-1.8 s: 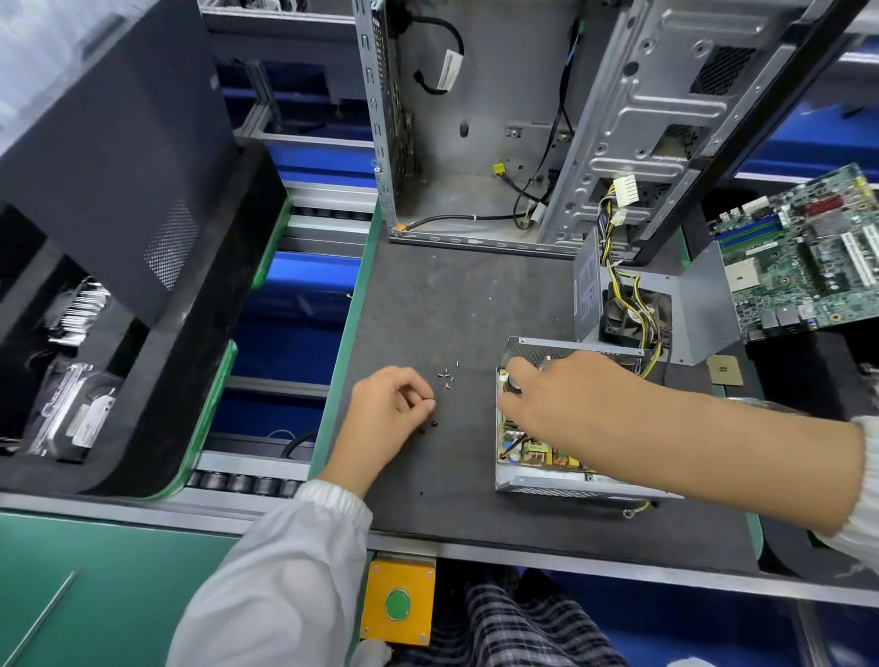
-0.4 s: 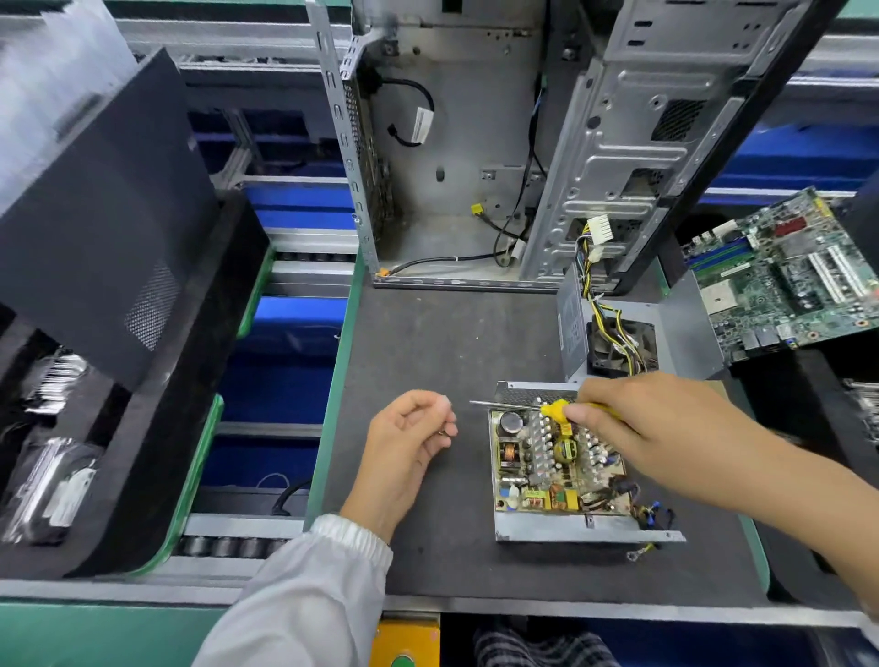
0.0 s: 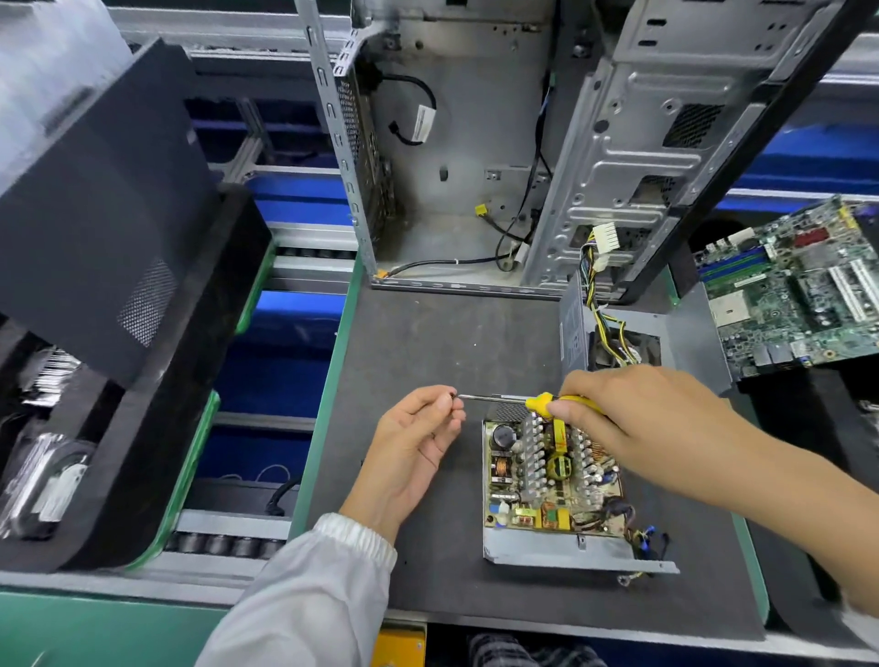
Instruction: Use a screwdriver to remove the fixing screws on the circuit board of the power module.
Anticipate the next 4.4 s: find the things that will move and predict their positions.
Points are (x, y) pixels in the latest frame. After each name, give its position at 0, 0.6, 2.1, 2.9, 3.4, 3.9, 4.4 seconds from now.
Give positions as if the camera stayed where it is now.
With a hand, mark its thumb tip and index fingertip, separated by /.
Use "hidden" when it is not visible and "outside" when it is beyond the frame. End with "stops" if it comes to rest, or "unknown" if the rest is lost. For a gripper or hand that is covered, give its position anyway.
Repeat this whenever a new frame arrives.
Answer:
yellow-handled screwdriver: (541, 404) (546, 394) (534, 365) (519, 370) (526, 381) (528, 392) (524, 400)
small black screw: (455, 395) (447, 387) (440, 355) (455, 401) (467, 406) (479, 415) hidden
left hand: (448, 402)/(457, 391) (443, 390)/(451, 383) (441, 362)/(458, 348) (470, 425)/(470, 436) (514, 450)/(481, 460) (512, 456)/(483, 473) (510, 456)/(484, 471)
right hand: (546, 397)/(563, 405) (553, 389)/(559, 396) (544, 371)/(543, 375) (523, 372)/(516, 355) (518, 384)/(526, 369) (514, 394)/(531, 381) (537, 393)/(533, 387)

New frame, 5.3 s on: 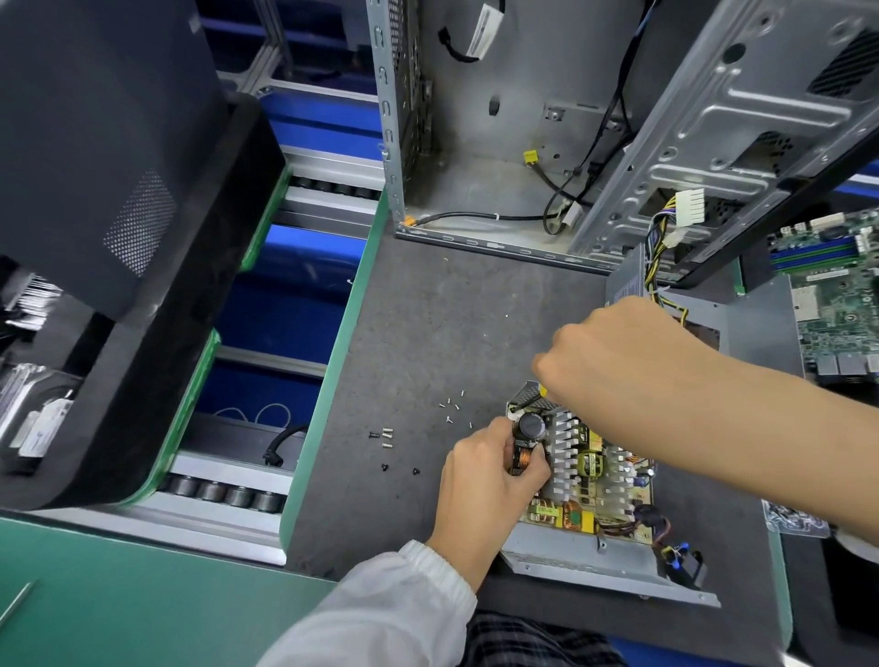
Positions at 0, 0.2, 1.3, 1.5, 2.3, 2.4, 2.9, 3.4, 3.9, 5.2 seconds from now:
yellow-handled screwdriver: (544, 389) (545, 390) (540, 391) (539, 391) (520, 392) (523, 390) (536, 395) (534, 394) (534, 395) (547, 396)
left hand: (540, 445)/(507, 458) (542, 444)/(508, 403) (543, 441)/(521, 408) (543, 442)/(522, 406) (544, 442)/(524, 418) stops
right hand: (566, 361)/(577, 381) (562, 362)/(584, 380) (560, 371)/(569, 384) (560, 373)/(573, 385) (554, 375)/(560, 396) (533, 387)/(556, 391) (559, 367)/(575, 381) (559, 371)/(573, 385) (556, 369)/(570, 379) (603, 373)/(558, 363)

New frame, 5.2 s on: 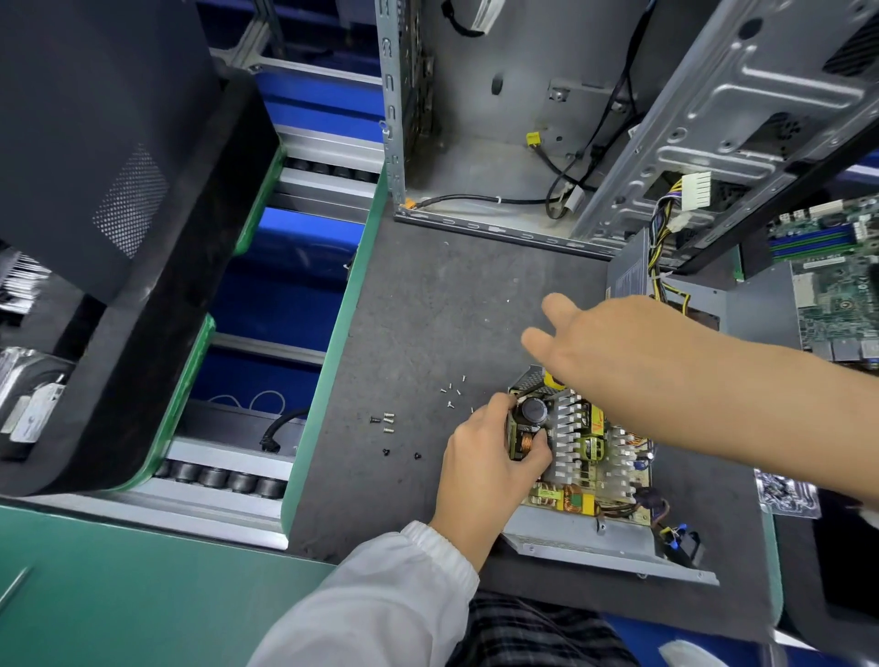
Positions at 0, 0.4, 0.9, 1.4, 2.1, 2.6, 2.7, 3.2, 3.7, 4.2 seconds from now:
yellow-handled screwdriver: (552, 380) (544, 391) (546, 383) (551, 380) (551, 375) (526, 383) (527, 387) (543, 378) (531, 385) (544, 372)
right hand: (609, 357)/(565, 346) (553, 364)/(566, 357) (569, 362)/(575, 352) (561, 353)/(570, 352) (568, 358)/(554, 346) (567, 343)/(569, 365) (576, 348)/(572, 370) (561, 356)/(583, 366) (560, 354)/(572, 371) (551, 351)/(577, 360)

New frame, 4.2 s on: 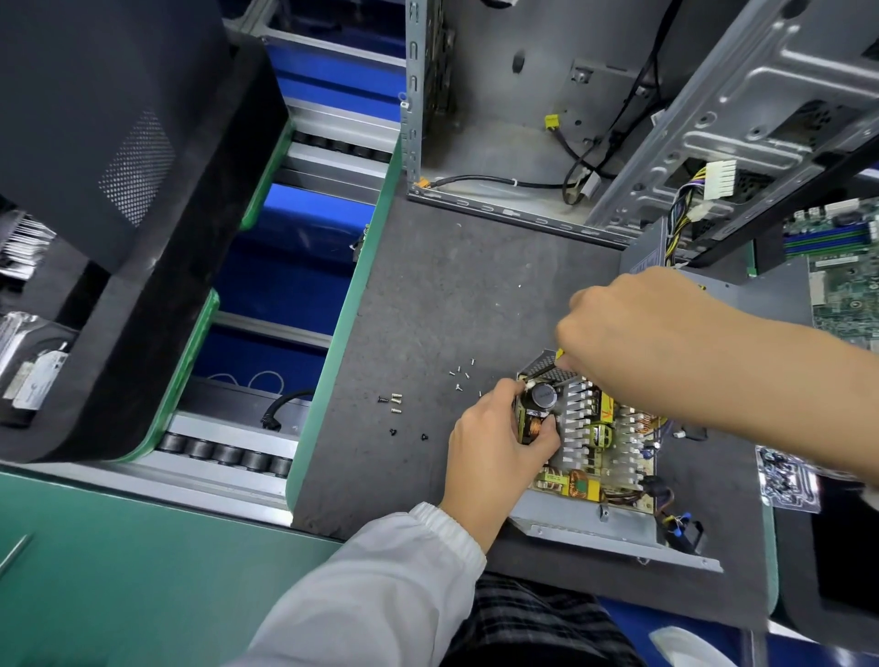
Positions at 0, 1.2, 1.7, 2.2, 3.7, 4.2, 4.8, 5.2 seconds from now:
yellow-handled screwdriver: (560, 356) (541, 360) (537, 366) (537, 366) (540, 369) (561, 365) (562, 367) (533, 374)
left hand: (554, 413)/(535, 392) (550, 405)/(524, 384) (502, 386)/(502, 383) (507, 392)/(514, 385) (475, 359)/(492, 354) (490, 360)/(500, 360) (496, 366)/(501, 365) (499, 372)/(511, 384)
right hand: (567, 336)/(597, 345) (542, 329)/(570, 334) (546, 334)/(573, 341) (541, 317)/(553, 328) (597, 341)/(566, 344) (593, 338)/(569, 333) (611, 338)/(575, 332) (588, 349)/(594, 379)

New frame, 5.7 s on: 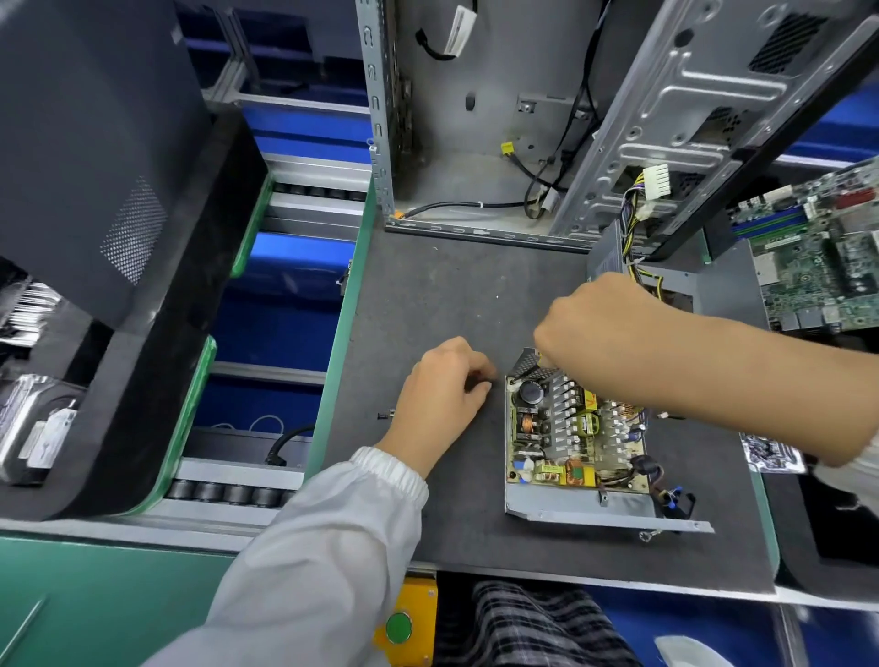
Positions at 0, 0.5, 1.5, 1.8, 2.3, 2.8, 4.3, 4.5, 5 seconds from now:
yellow-handled screwdriver: (534, 366) (637, 346) (642, 361) (566, 350) (540, 354) (540, 354) (537, 356) (535, 356) (529, 358)
left hand: (482, 380)/(493, 376) (501, 393)/(520, 375) (492, 378)/(511, 374) (492, 417)/(510, 385) (501, 435)/(511, 398) stops
right hand: (563, 331)/(579, 348) (677, 351)/(687, 350) (639, 364)/(681, 348) (601, 333)/(579, 344) (629, 347)/(602, 362) (635, 346)/(605, 358) (622, 338)/(599, 351) (625, 340)/(599, 355) (563, 332)/(546, 354)

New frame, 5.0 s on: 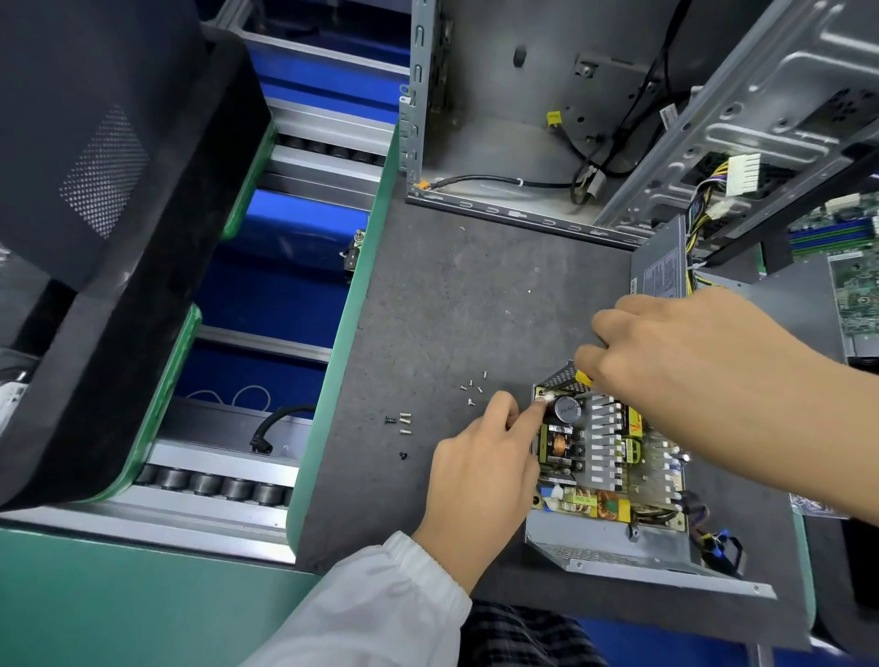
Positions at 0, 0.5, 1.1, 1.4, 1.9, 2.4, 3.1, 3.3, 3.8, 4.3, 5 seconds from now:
yellow-handled screwdriver: (584, 377) (576, 379) (602, 381) (600, 381) (595, 383) (615, 389) (677, 444) (819, 434) outside outside outside
small black screw: hidden hidden hidden hidden (438, 456) hidden hidden hidden (788, 375) (812, 395) (824, 410)
left hand: (523, 460)/(541, 412) (525, 462)/(540, 418) (527, 455)/(541, 413) (520, 448)/(533, 414) (525, 439)/(538, 389) (473, 373)/(476, 366) (447, 461)/(433, 464) (547, 399)/(542, 405) (836, 380)/(834, 383) (843, 389)/outside (868, 403)/outside
right hand: (631, 350)/(607, 375) (592, 352)/(611, 357) (571, 379)/(628, 398) (655, 377)/(652, 397) (591, 363)/(616, 394) (600, 364)/(662, 394) (686, 439)/(699, 472) (845, 434)/(875, 488) outside outside outside

